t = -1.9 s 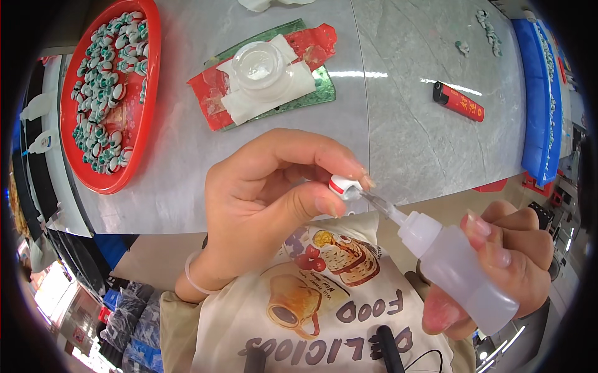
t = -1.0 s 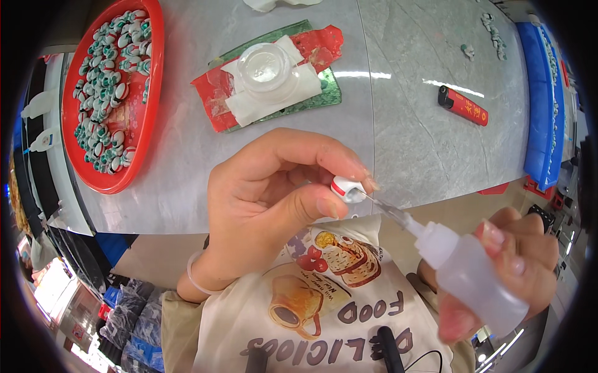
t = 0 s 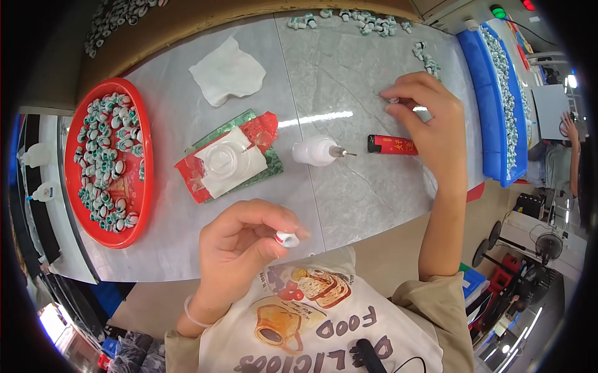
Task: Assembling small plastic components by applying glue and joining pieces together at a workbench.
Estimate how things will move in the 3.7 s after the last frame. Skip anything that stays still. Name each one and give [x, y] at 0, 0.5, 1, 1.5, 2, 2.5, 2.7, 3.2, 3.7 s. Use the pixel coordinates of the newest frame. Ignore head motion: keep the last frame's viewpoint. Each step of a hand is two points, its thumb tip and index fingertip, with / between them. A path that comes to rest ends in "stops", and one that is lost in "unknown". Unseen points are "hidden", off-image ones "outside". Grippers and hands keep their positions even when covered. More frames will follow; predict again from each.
white figurine head with red stripe: [287, 239] [289, 241] [290, 242] [294, 245] [299, 249] [298, 251] [300, 250] [300, 226] hidden
small white, black and green figurine body: [394, 100] [417, 175] [392, 205] [337, 236] [336, 245] [335, 244] [335, 244] [339, 216] hidden
left hand: [285, 250]/[283, 224] [286, 254]/[286, 226] [287, 260]/[285, 226] [297, 260]/[288, 226] [299, 257]/[294, 243] [297, 254]/[294, 246] [298, 254]/[296, 246] [303, 243]/[304, 216] [130, 197]/[129, 179]
right hand: [406, 107]/[400, 86] [424, 172]/[415, 159] [395, 218]/[383, 196] [318, 257]/[333, 243] [312, 256]/[327, 255] [307, 256]/[329, 257] [307, 257]/[331, 255] [318, 241]/[320, 241] [327, 233]/[322, 224]

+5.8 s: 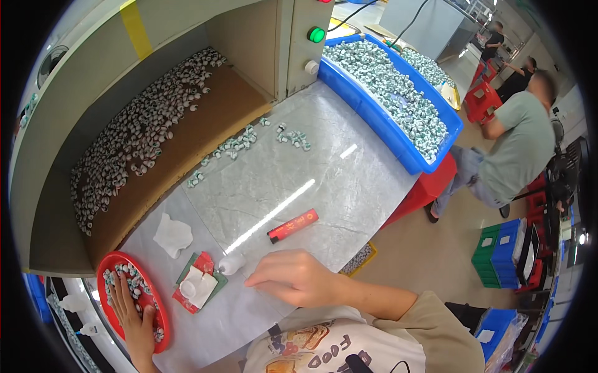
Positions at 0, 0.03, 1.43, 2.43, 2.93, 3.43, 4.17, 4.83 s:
translucent glue bottle with needle tip: [231, 264] [231, 264] [231, 264] [230, 265] [259, 276] [239, 306] [264, 335] [266, 338]
white figurine head with red stripe: hidden hidden hidden [152, 292] [237, 312] stops
left hand: [141, 308]/[122, 278] [141, 307]/[122, 278] [155, 111]/[155, 100] [158, 296]/[150, 279] [239, 318]/[235, 306] stops
right hand: [263, 286]/[257, 283] [263, 286]/[257, 283] [273, 284]/[258, 279] [255, 271]/[236, 248] [274, 278]/[272, 242] [273, 324]/[269, 276] [294, 358]/[261, 324] [294, 363]/[263, 327]

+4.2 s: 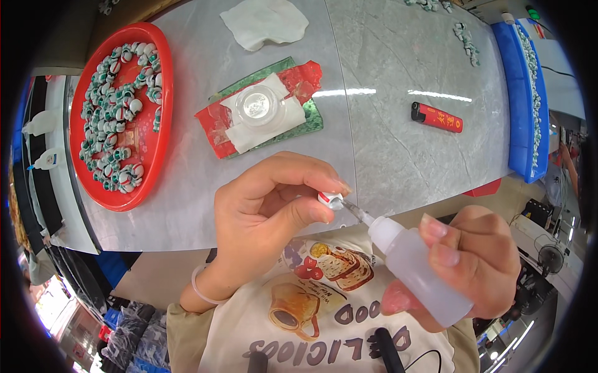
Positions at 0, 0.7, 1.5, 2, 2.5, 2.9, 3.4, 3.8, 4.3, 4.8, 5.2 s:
translucent glue bottle with needle tip: [422, 271] [410, 276] [409, 281] [413, 281] [495, 188] [379, 101] [378, 106] stops
white figurine head with red stripe: [331, 200] [327, 199] [332, 198] [332, 199] [329, 197] [321, 198] [332, 207] [332, 199] [331, 205] [336, 213] [337, 214]
small white, black and green figurine body: hidden hidden hidden hidden hidden hidden hidden [485, 95] [365, 211] [353, 215] [351, 215]
left hand: [341, 217]/[324, 183] [327, 212]/[326, 183] [329, 210]/[328, 184] [330, 212]/[329, 183] [327, 210]/[328, 181] [320, 211]/[318, 181] [333, 217]/[330, 191] [330, 212]/[330, 184] [334, 225]/[322, 183] [333, 224]/[333, 204] [332, 222]/[333, 206]
right hand: [372, 303]/[430, 249] [365, 310]/[431, 255] [362, 308]/[419, 266] [365, 308]/[428, 264] [489, 227]/[499, 159] [392, 124]/[399, 90] [408, 16]/[404, 2] [483, 109]/[488, 85] [368, 225]/[388, 203] [352, 220]/[372, 220] [344, 221]/[373, 221]

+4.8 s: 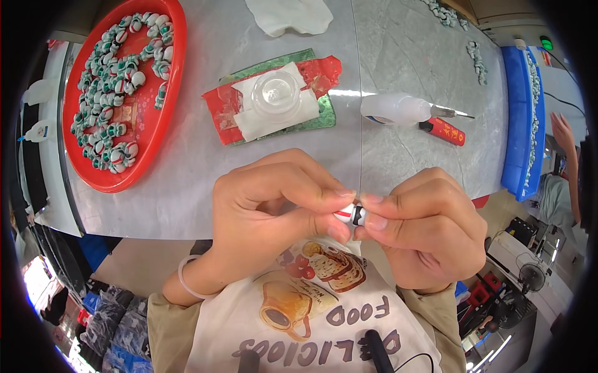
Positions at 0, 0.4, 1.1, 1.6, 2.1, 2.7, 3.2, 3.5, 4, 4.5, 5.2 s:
translucent glue bottle with needle tip: [397, 109] [397, 109] [397, 109] [397, 109] [397, 109] [397, 109] [397, 109] [397, 109] [397, 109] [407, 116] [493, 202]
white figurine head with red stripe: [344, 213] [344, 214] [347, 208] [357, 213] [347, 220] hidden hidden hidden hidden hidden hidden
small white, black and green figurine body: [361, 215] [358, 215] [364, 214] [356, 232] [338, 234] hidden hidden hidden hidden hidden hidden
white figurine head with red stripe: hidden hidden hidden hidden hidden hidden hidden hidden hidden [234, 131] [335, 199]
left hand: [339, 224]/[343, 203] [337, 222]/[342, 205] [344, 222]/[350, 195] [358, 257]/[368, 202] [358, 265]/[358, 206] [117, 119]/[109, 93] [97, 69]/[100, 45] unknown
right hand: [358, 221]/[382, 222] [350, 222]/[381, 224] [358, 220]/[377, 220] [349, 254]/[390, 206] [363, 253]/[395, 200] [379, 199]/[394, 187] [381, 193]/[392, 192] [377, 190]/[393, 188] [406, 185]/[418, 183] [390, 138]/[401, 100] [499, 233]/[479, 164]

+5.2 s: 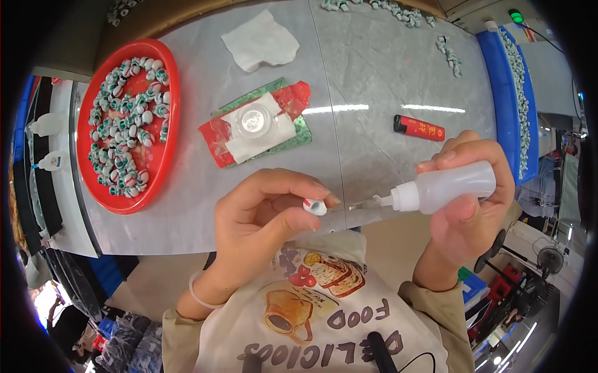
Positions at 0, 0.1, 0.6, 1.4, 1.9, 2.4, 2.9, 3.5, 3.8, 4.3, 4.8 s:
translucent glue bottle with needle tip: [448, 187] [443, 193] [410, 252] [391, 277] [390, 272] [388, 274] [391, 274] [401, 257] [461, 155] [364, 101] [364, 101]
left hand: [313, 223]/[312, 192] [317, 224]/[315, 192] [322, 223]/[320, 194] [331, 223]/[314, 196] [323, 221]/[310, 193] unknown
right hand: [465, 217]/[446, 156] [458, 223]/[442, 160] [374, 304]/[416, 234] [360, 315]/[409, 262] [357, 315]/[405, 259] [349, 312]/[397, 259] [351, 317]/[408, 261] [368, 311]/[421, 237] [460, 185]/[477, 144] [420, 78]/[411, 45] [432, 45]/[431, 39]

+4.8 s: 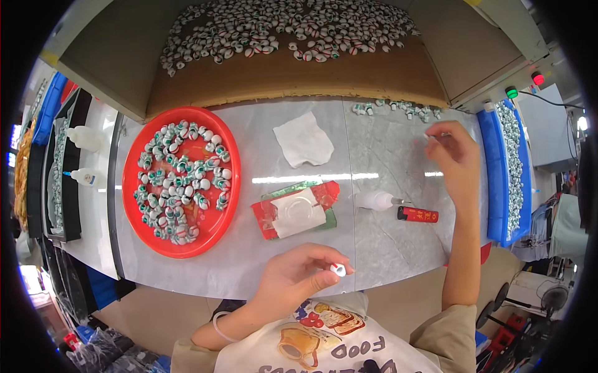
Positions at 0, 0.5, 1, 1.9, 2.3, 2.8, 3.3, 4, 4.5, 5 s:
white figurine head with red stripe: [338, 269] [339, 273] [342, 276] [340, 283] [341, 281] hidden hidden hidden hidden hidden
small white, black and green figurine body: [433, 139] [449, 228] [362, 278] [351, 284] [351, 282] [338, 280] hidden hidden hidden hidden
left hand: [339, 279]/[341, 262] [341, 281]/[341, 261] [339, 286]/[338, 262] [337, 285]/[335, 278] [334, 282]/[336, 279] [341, 290]/[340, 271] [187, 218]/[187, 203] [224, 313]/[230, 312] [234, 295]/[238, 292] [244, 275]/[246, 270]
right hand: [435, 144]/[435, 138] [453, 236]/[455, 220] [365, 287]/[375, 276] [347, 290]/[360, 286] [347, 288]/[362, 286] [344, 296]/[349, 285] [354, 273]/[356, 267] [348, 270]/[347, 265] [354, 266]/[353, 260] [354, 266]/[353, 260]

